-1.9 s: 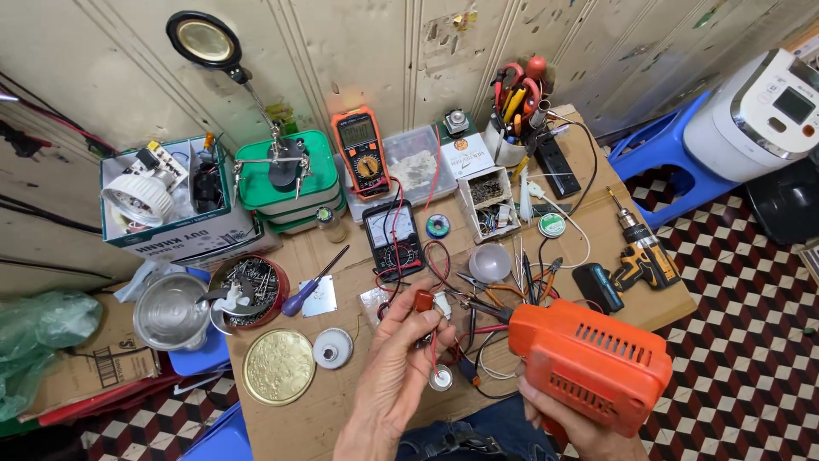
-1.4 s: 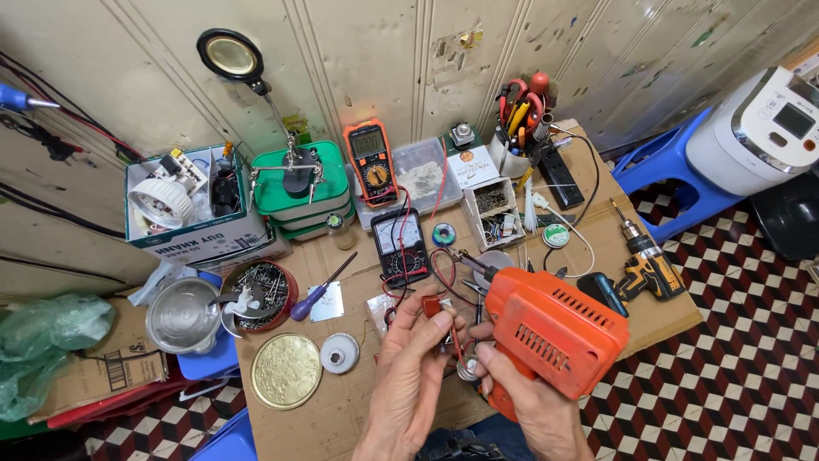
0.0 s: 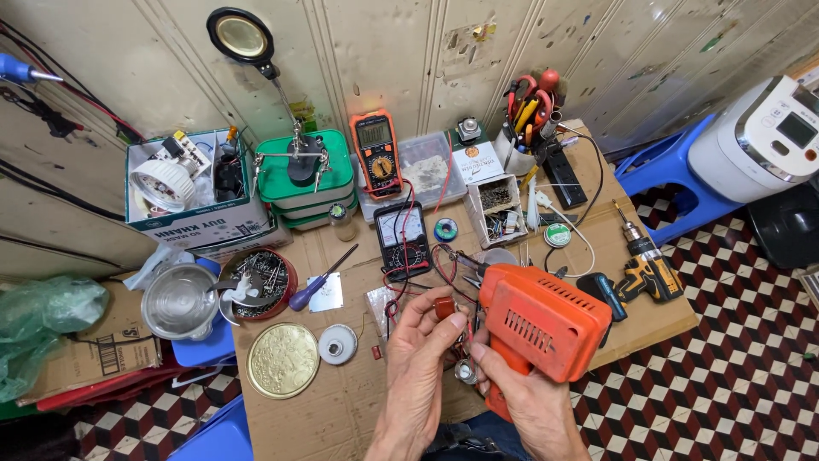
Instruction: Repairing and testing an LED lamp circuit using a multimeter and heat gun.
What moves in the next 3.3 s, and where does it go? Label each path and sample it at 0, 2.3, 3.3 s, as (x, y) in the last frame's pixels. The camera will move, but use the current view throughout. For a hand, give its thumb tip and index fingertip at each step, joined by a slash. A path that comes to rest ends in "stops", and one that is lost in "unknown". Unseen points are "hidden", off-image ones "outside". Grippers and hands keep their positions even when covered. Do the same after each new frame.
orange soldering gun: (537, 323) hidden (550, 201)
small wired lamp circuit with red capacitor: (450, 325) (429, 309) (435, 293)
left hand: (457, 318)/(450, 293) (439, 306)/(430, 285) (442, 298)/(432, 279)

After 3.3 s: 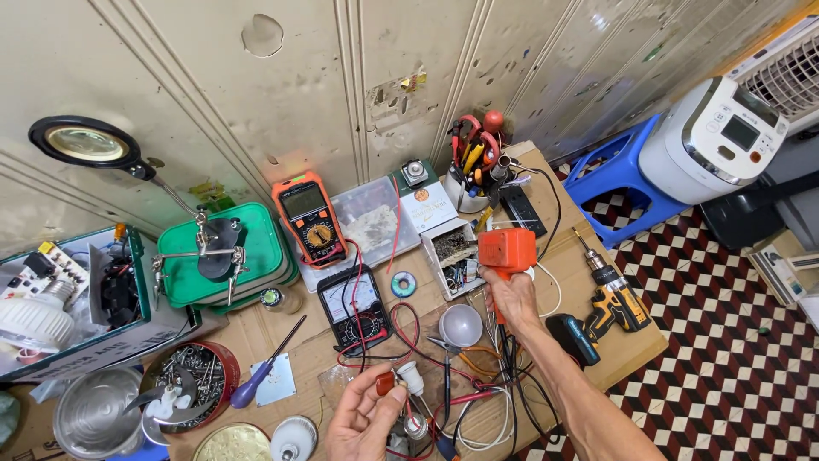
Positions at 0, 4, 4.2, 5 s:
orange soldering gun: (507, 254) hidden hidden outside
small wired lamp circuit with red capacitor: (390, 389) (381, 452) stops
left hand: (399, 396)/(386, 369) (389, 447)/(380, 410) stops

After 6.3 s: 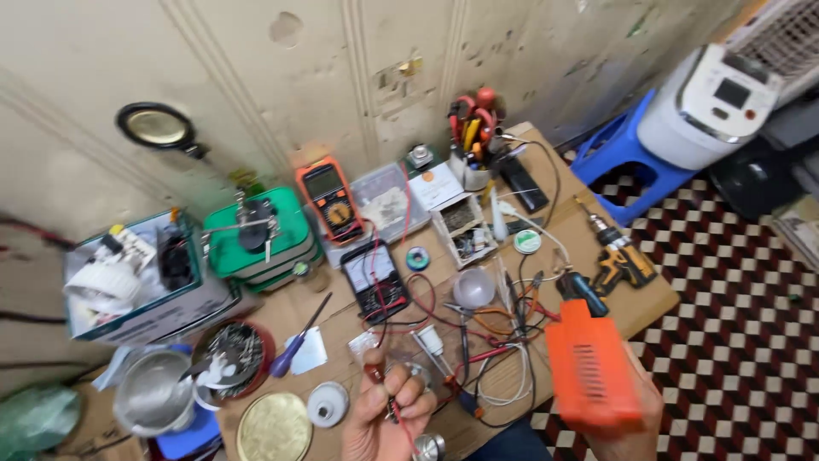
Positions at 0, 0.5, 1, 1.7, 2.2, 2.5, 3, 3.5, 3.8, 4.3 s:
orange soldering gun: (591, 369) (548, 266) (521, 258) (535, 271) stops
small wired lamp circuit with red capacitor: (385, 394) (393, 358) (442, 306) (439, 319) (419, 345) (422, 356) (418, 369) (426, 366) stops
left hand: (379, 394)/(376, 356) (392, 357)/(386, 328) (442, 304)/(437, 282) (442, 312)/(432, 288) (412, 346)/(405, 315) (406, 359)/(403, 327) (402, 371)/(402, 339) (414, 371)/(413, 342) (419, 374)/(416, 344) (421, 374)/(418, 344)
right hand: (559, 371)/(589, 325) (558, 293)/(577, 266) (527, 280)/(547, 253) (521, 315)/(517, 302) (464, 356)/(458, 344) (458, 365)/(451, 348) (448, 376)/(442, 357) (455, 373)/(449, 358) (453, 375)/(450, 361) (461, 369)/(450, 361)

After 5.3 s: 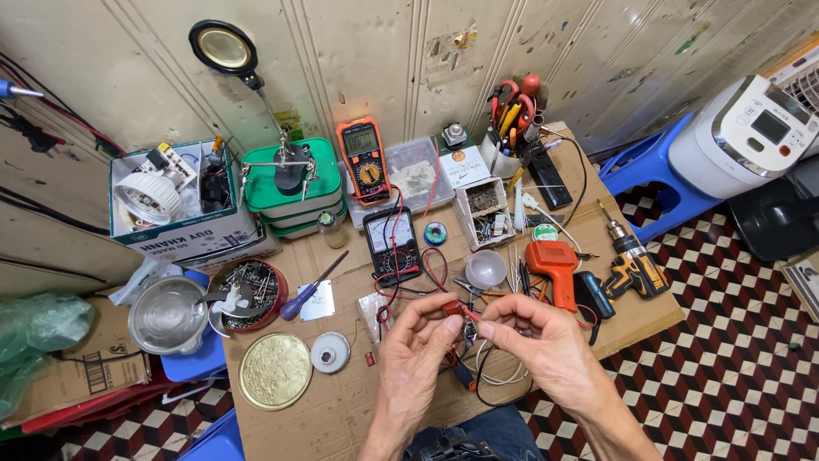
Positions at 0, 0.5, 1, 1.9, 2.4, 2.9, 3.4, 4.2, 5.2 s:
small wired lamp circuit with red capacitor: (463, 319) (469, 322) (478, 327) (490, 330) (489, 329) (483, 332) (474, 329) (474, 330) (467, 324)
left hand: (454, 323)/(452, 299) (462, 329)/(459, 302) (469, 335)/(469, 307) (484, 341)/(477, 317) (485, 342)/(477, 317) (480, 341)/(478, 309) (463, 334)/(462, 305) (463, 333)/(462, 306) (453, 322)/(451, 301)
right hand: (485, 329)/(481, 323) (485, 323)/(482, 318) (492, 329)/(495, 320) (506, 332)/(504, 321) (506, 331)/(506, 321) (507, 326)/(494, 322) (504, 327)/(485, 322) (515, 321)/(489, 320) (534, 316)/(507, 304)

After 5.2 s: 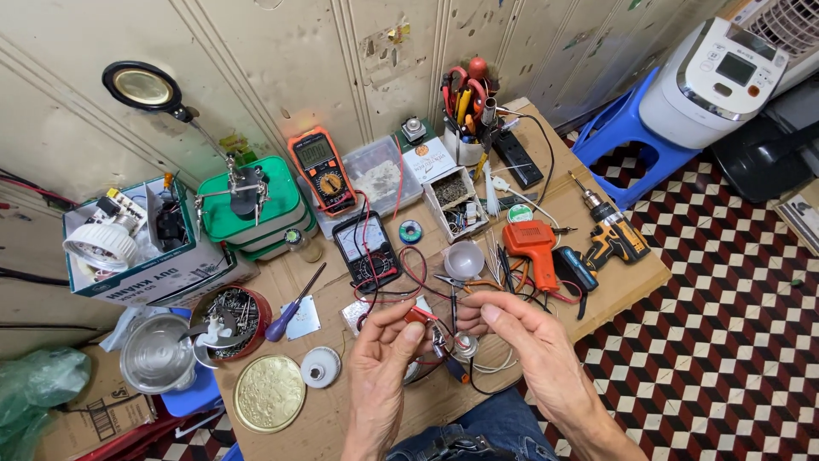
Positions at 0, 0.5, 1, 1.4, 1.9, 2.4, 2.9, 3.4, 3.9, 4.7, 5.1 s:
small wired lamp circuit with red capacitor: (430, 328) (409, 329) (413, 321) (386, 319) (224, 358) outside outside outside outside (204, 456) (266, 432)
left hand: (415, 329)/(413, 307) (392, 325)/(396, 303) (392, 321)/(394, 301) (376, 324)/(371, 302) (210, 374)/(194, 353) outside outside outside outside outside/(176, 454) (249, 451)/(238, 426)
right hand: (492, 312)/(467, 302) (528, 305)/(500, 298) (533, 301)/(505, 301) (557, 312)/(531, 309) (534, 304)/(524, 319) (383, 394)/(373, 387) (390, 360)/(385, 359) (419, 265)/(416, 276) (386, 309)/(378, 310) (409, 371)/(404, 360) (426, 345)/(425, 342)

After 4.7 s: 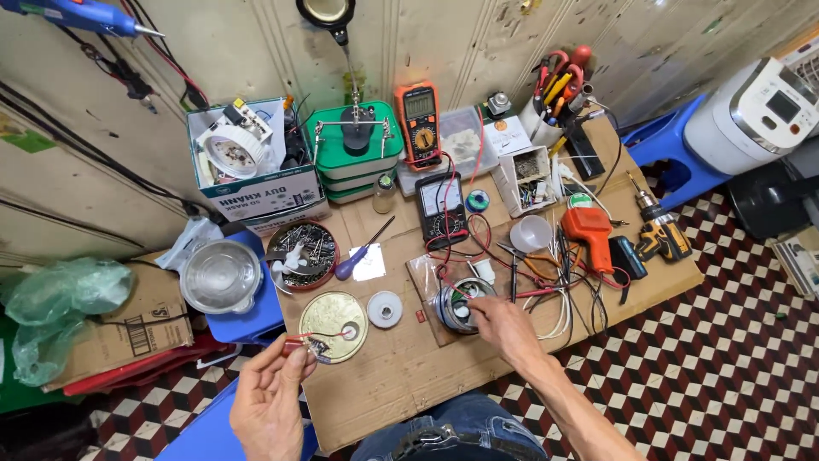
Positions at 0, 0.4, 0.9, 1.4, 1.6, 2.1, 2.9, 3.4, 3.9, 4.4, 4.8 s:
small wired lamp circuit with red capacitor: (310, 346) (374, 331) (381, 324) (362, 351) (315, 406) outside outside outside outside outside outside
green lighter: (459, 296) (464, 292) (470, 287) (445, 302) (377, 347) outside outside outside outside outside outside
left hand: (296, 357)/(283, 341) (361, 343)/(347, 322) (371, 335)/(361, 313) (347, 363)/(334, 336) (297, 420)/(282, 394) outside outside outside outside outside outside
right hand: (479, 311)/(473, 302) (478, 299)/(477, 297) (480, 293)/(484, 285) (461, 295)/(466, 282) (381, 323)/(367, 316) outside outside outside outside outside outside

